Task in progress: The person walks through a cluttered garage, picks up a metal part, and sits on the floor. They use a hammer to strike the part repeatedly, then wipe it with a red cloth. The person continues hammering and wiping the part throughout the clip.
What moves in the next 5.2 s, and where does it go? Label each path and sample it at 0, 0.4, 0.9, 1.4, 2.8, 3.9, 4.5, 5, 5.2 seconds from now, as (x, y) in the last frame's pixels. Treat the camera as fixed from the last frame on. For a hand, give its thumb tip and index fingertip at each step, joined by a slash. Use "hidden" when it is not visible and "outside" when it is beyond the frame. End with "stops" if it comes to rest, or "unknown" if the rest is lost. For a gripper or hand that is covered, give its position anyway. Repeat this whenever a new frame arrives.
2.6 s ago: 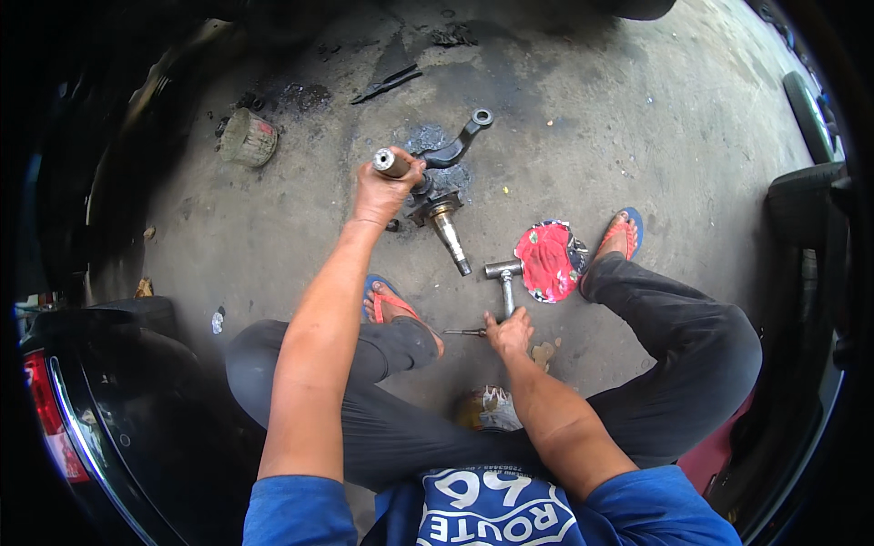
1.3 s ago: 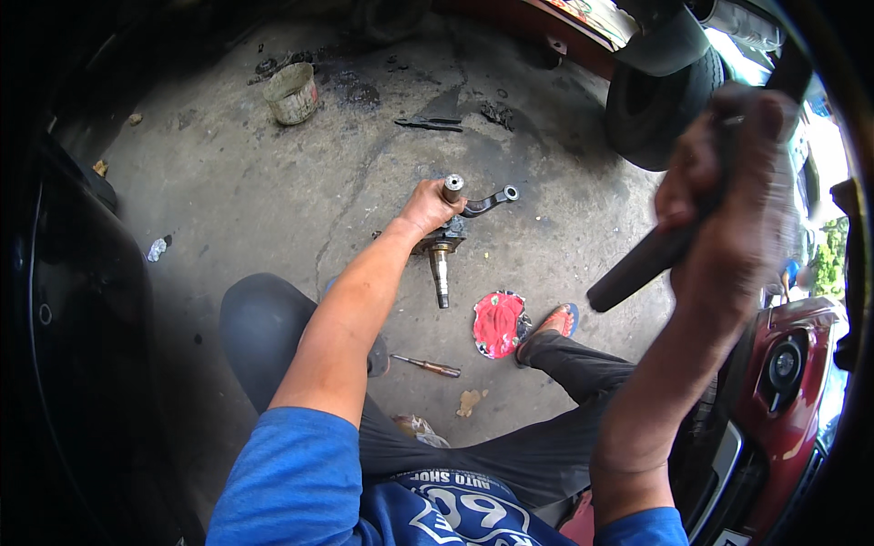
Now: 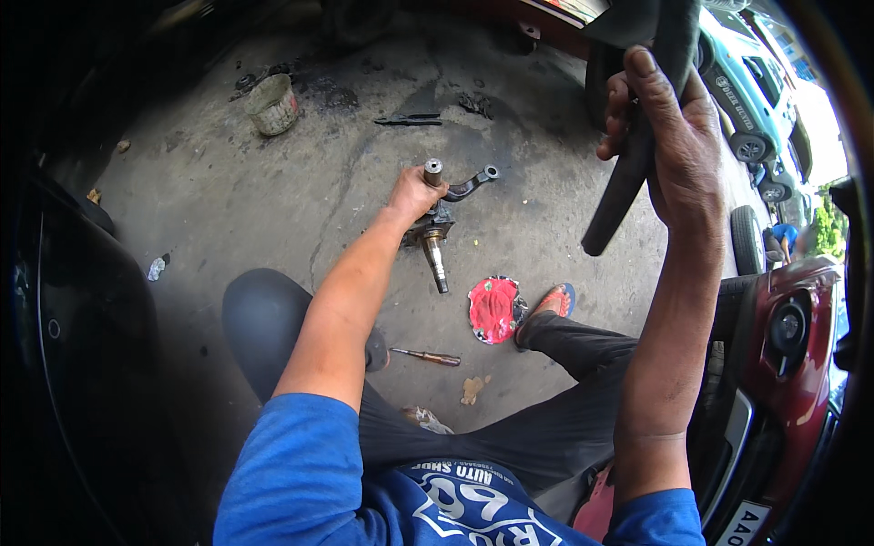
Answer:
metal steering knuckle with kingpin shaft: (432, 218) (433, 218) (433, 222) (436, 222) (341, 224) (408, 229) (428, 234) (425, 233) (433, 232)
steel hammer with pipe handle: (658, 89) (477, 235) (486, 220) (789, 75) (460, 313) (513, 285) (529, 287) (506, 277) (492, 282)
left hand: (447, 189)/(438, 186) (450, 185)/(439, 184) (455, 182)/(451, 176) (457, 184)/(449, 182) (283, 179)/(285, 188) (402, 185)/(394, 190) (449, 211)/(436, 209) (442, 215)/(433, 213) (451, 210)/(441, 206)
right hand: (652, 67)/(631, 78) (456, 226)/(471, 223) (473, 188)/(495, 200) (632, 24)/(634, 10) (452, 323)/(458, 325) (499, 281)/(510, 284) (527, 258)/(520, 276) (498, 247)/(497, 266) (476, 266)/(483, 279)

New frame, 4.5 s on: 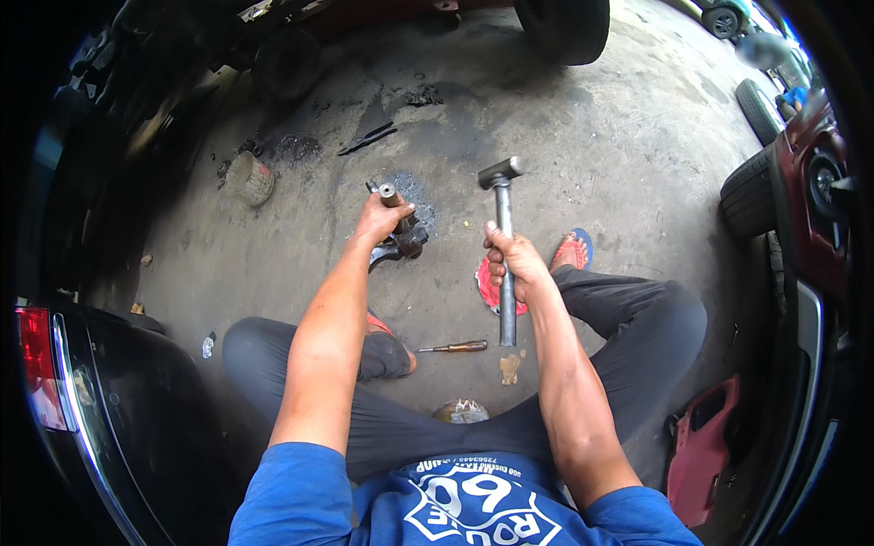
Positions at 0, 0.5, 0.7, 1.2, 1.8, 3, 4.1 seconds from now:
metal steering knuckle with kingpin shaft: (403, 235) (400, 236) (406, 232) (405, 232) (409, 237) (416, 240) (433, 249)
steel hammer with pipe handle: (505, 248) (463, 248) (448, 259) (411, 190) (431, 195) (463, 246) (566, 203)
left hand: (413, 207)/(402, 210) (408, 213)/(401, 215) (412, 205)/(404, 205) (422, 200)/(412, 202) (424, 194)/(415, 196) (430, 199)/(423, 206) (463, 213)/(453, 215)
right hand: (490, 221)/(492, 241) (442, 223)/(452, 241) (424, 249)/(439, 259) (394, 196)/(416, 199) (403, 166)/(428, 165) (443, 241)/(457, 249) (543, 209)/(557, 211)

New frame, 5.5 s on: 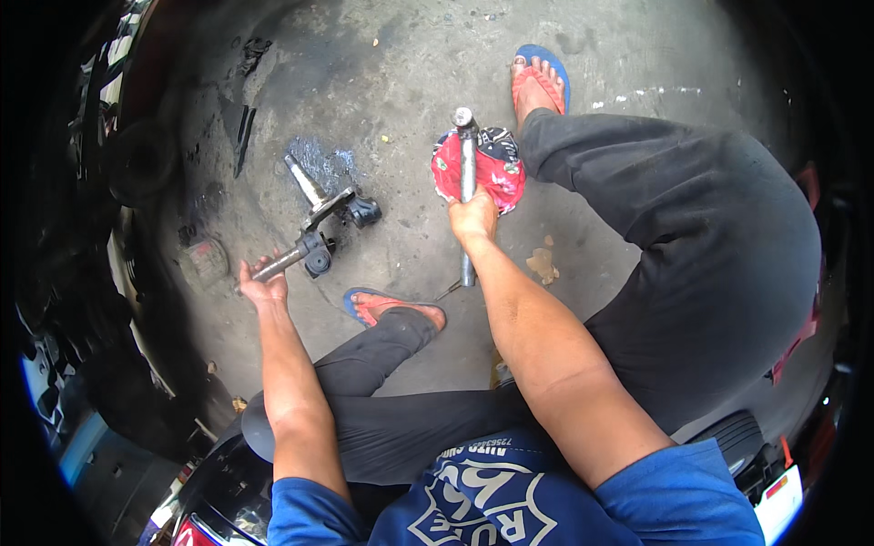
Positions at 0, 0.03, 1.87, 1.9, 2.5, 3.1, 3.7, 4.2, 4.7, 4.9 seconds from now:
metal steering knuckle with kingpin shaft: (325, 225) (324, 227) (341, 156) (340, 156) (352, 154) (334, 174) stops
steel hammer with pipe handle: (468, 194) (464, 193) (434, 162) (436, 162) (496, 191) (488, 143) (413, 137) (449, 133) (425, 111) (477, 132)
left hand: (240, 260)/(250, 265) (240, 262)/(250, 266) (310, 100)/(296, 105) (306, 103)/(295, 108) (341, 81)/(331, 76) (424, 136)/(383, 120) (436, 203)/(434, 191) (76, 204)/(80, 182) (130, 161)/(125, 151) (124, 166)/(120, 147)
right hand: (455, 202)/(472, 193) (451, 202)/(467, 195) (397, 153)/(414, 161) (400, 155)/(417, 162) (470, 197)/(486, 199) (466, 151)/(486, 152) (399, 158)/(418, 147) (425, 145)/(452, 138) (409, 126)/(430, 120) (455, 88)/(458, 106)

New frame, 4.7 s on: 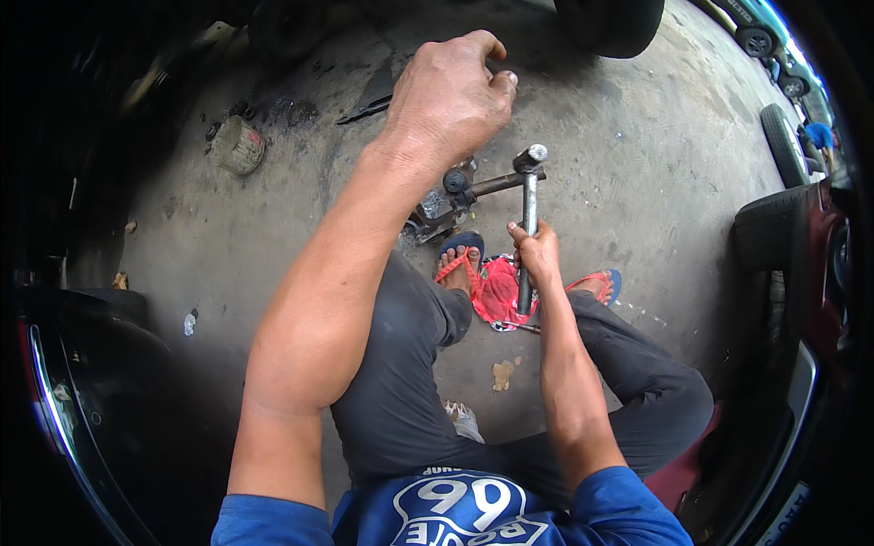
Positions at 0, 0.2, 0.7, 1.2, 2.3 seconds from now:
steel hammer with pipe handle: (529, 229) (546, 266) (529, 246) (496, 238) (485, 316)
left hand: (505, 79)/(490, 60) (528, 89)/(513, 65) (556, 99)/(542, 73) (517, 95)/(502, 75) (435, 111)/(421, 99)
right hand: (515, 229)/(523, 236) (558, 233)/(549, 244) (532, 217)/(532, 226) (483, 228)/(486, 233) (474, 306)/(473, 310)

